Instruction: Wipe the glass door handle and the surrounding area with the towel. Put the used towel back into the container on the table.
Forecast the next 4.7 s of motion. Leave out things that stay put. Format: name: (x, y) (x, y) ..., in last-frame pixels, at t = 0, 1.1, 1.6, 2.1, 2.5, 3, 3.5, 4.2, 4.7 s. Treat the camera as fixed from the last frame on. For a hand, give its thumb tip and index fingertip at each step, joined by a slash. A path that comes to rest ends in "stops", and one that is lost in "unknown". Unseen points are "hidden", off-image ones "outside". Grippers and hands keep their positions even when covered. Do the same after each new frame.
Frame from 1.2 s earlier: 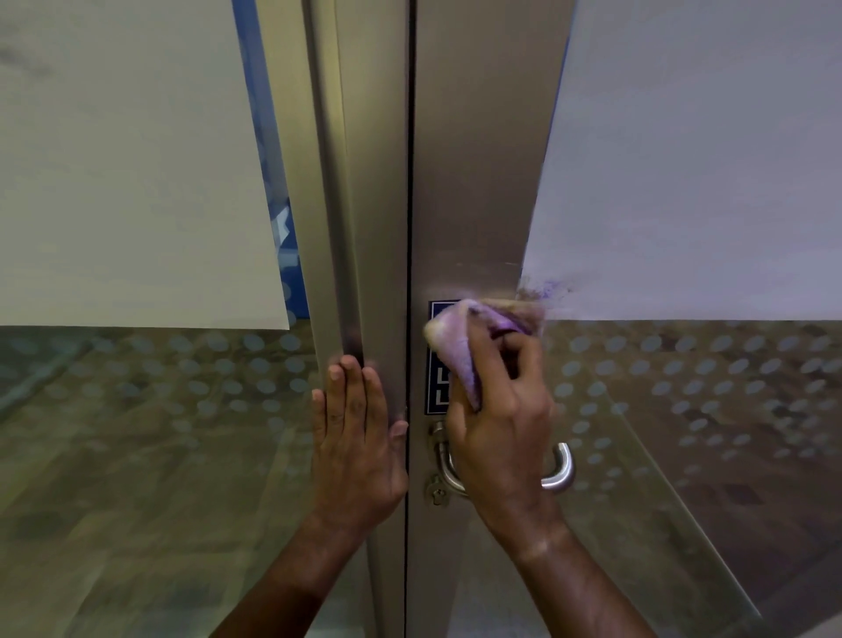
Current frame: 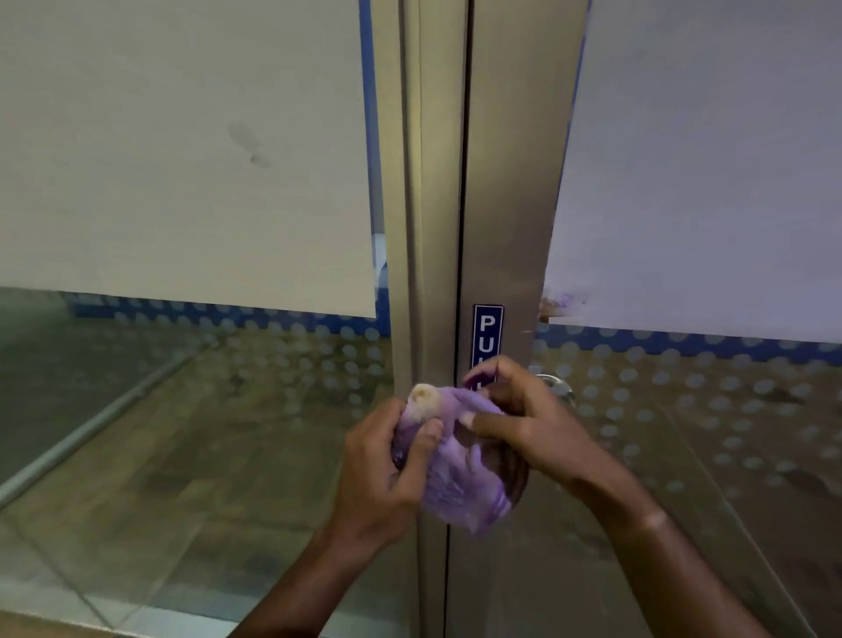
purple towel: (457, 454) outside hidden hidden hidden hidden hidden hidden hidden
left hand: (432, 415)/(424, 437) outside unknown
right hand: (465, 419)/(461, 388) outside unknown

